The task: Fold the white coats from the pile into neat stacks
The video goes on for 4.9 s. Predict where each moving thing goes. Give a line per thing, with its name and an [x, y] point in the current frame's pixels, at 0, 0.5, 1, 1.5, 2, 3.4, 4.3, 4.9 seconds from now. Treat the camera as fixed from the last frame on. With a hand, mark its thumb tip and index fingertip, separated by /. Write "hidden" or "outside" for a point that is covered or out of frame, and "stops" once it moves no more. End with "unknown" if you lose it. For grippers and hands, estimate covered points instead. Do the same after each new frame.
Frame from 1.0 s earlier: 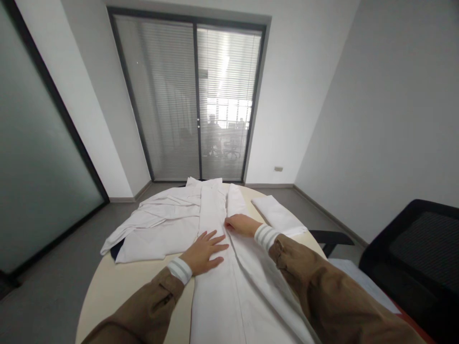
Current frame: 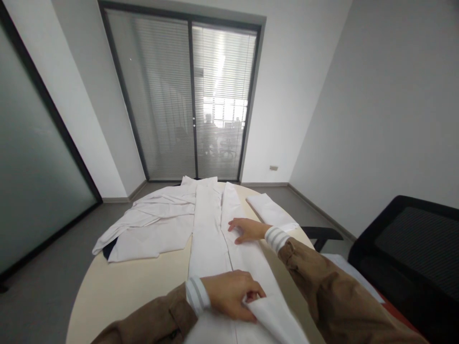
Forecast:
white coat: [229, 260] [229, 260] [229, 247] [226, 251] [226, 242] [222, 232] stops
left hand: [257, 329]/[262, 309] outside [251, 319]/[259, 288] [245, 338]/[259, 301] [237, 270]/[243, 245] [237, 267]/[241, 239] unknown
right hand: [236, 245]/[229, 232] [236, 245]/[229, 232] [231, 233]/[226, 220] [225, 232]/[222, 218] [237, 210]/[235, 208] [241, 186]/[241, 184] [236, 191]/[239, 189] unknown

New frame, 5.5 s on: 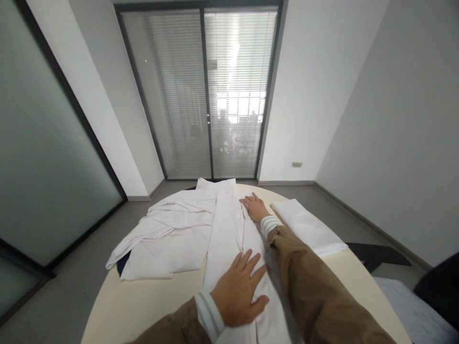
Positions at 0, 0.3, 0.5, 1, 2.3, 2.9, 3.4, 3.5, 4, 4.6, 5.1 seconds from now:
white coat: [240, 247] [240, 247] [240, 247] [240, 246] [250, 271] [254, 282] [254, 281] [254, 281] [255, 280] [254, 284] [252, 283]
left hand: [267, 302]/[268, 268] [268, 302]/[268, 268] [269, 304]/[269, 268] [269, 306]/[270, 268] [278, 336]/[278, 283] [258, 315]/[265, 306] [262, 320]/[265, 322] [263, 319]/[264, 321] [263, 325]/[261, 324] outside [252, 301]/[253, 266]
right hand: [250, 206]/[241, 200] [249, 201]/[246, 199] [250, 200]/[248, 196] [238, 203]/[239, 204] [255, 243]/[255, 230] [262, 238]/[257, 232] [262, 238]/[256, 233] [262, 238]/[256, 233] [262, 237]/[256, 234] [257, 252]/[255, 233] [253, 260]/[251, 235]

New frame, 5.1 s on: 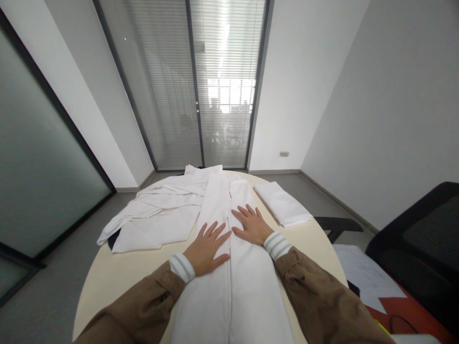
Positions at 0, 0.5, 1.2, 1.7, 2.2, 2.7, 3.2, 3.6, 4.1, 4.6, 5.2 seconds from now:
white coat: [231, 247] [232, 247] [230, 245] [229, 241] [230, 238] [230, 232] [230, 240] [234, 263] [231, 274] [235, 270] [240, 263]
left hand: [229, 258]/[232, 233] [230, 248]/[232, 229] [220, 218]/[220, 207] [209, 200]/[211, 196] [209, 197]/[211, 194] [209, 186]/[204, 177] [204, 205]/[207, 201] [193, 255]/[204, 240] [200, 223]/[200, 218] [211, 214]/[212, 206] [217, 225]/[211, 208]
right hand: [233, 229]/[232, 211] [232, 235]/[229, 215] [233, 227]/[230, 217] [248, 200]/[250, 193] [246, 195]/[246, 190] [251, 179]/[254, 175] [260, 213]/[252, 201] [277, 265]/[255, 245] [258, 217]/[264, 222] [253, 215]/[255, 217] [253, 211]/[251, 209]

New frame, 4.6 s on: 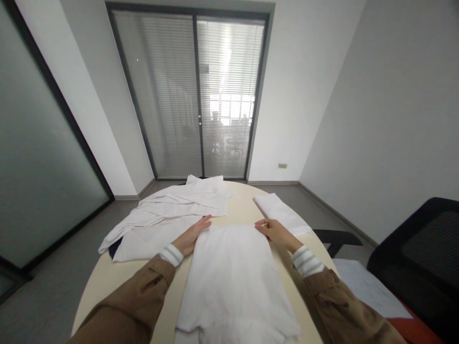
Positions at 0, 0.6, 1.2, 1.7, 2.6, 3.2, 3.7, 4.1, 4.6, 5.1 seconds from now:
white coat: [235, 282] [240, 275] [241, 272] [237, 264] [237, 269] [240, 272] [237, 266] [237, 264] [238, 269] [239, 272]
left hand: [213, 223]/[213, 216] [219, 235]/[212, 218] [216, 227]/[212, 214] [211, 219]/[205, 208] [211, 219]/[208, 210] [213, 228]/[207, 214] [210, 220]/[208, 206] [211, 230]/[208, 220] [208, 242]/[208, 228] [210, 240]/[203, 252]
right hand: [253, 226]/[255, 227] [253, 222]/[251, 220] [255, 225]/[254, 213] [256, 224]/[256, 209] [261, 231]/[255, 221] [257, 231]/[256, 226] [257, 226]/[254, 221] [258, 229]/[255, 223] [260, 234]/[254, 226] [264, 244]/[251, 230]

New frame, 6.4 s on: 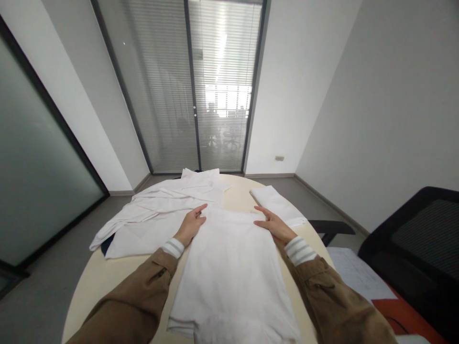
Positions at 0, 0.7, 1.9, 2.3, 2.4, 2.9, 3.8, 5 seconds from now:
white coat: [232, 268] [230, 266] [229, 265] [229, 265] [231, 264] [235, 254] [232, 234] [229, 233]
left hand: [208, 218]/[207, 205] [203, 212]/[202, 201] [202, 209]/[198, 199] [201, 205]/[204, 206] [204, 207]/[205, 205] [211, 215]/[209, 210] [205, 213]/[201, 199] [211, 268]/[220, 249]
right hand: [254, 220]/[254, 208] [261, 212]/[258, 203] [255, 211]/[255, 205] [255, 210]/[249, 208] [256, 209]/[250, 206] [257, 206]/[256, 203] [255, 208]/[259, 201] [252, 248]/[241, 236]

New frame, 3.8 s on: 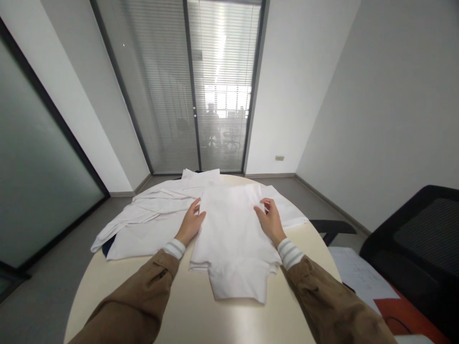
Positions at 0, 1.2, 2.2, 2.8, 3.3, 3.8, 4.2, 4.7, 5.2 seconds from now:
left hand: [206, 214]/[201, 200] [212, 269]/[221, 250] [211, 248]/[213, 247] [214, 258]/[216, 250] [206, 251]/[212, 251] [206, 253]/[216, 243] [199, 239]/[203, 237] [209, 239]/[202, 231] [213, 249]/[206, 231]
right hand: [255, 208]/[260, 201] [253, 249]/[242, 237] [274, 253]/[258, 240] [267, 250]/[263, 247] [262, 257]/[250, 248] [260, 249]/[250, 246] [265, 244]/[255, 241] [263, 248]/[253, 234] [253, 254]/[251, 237]

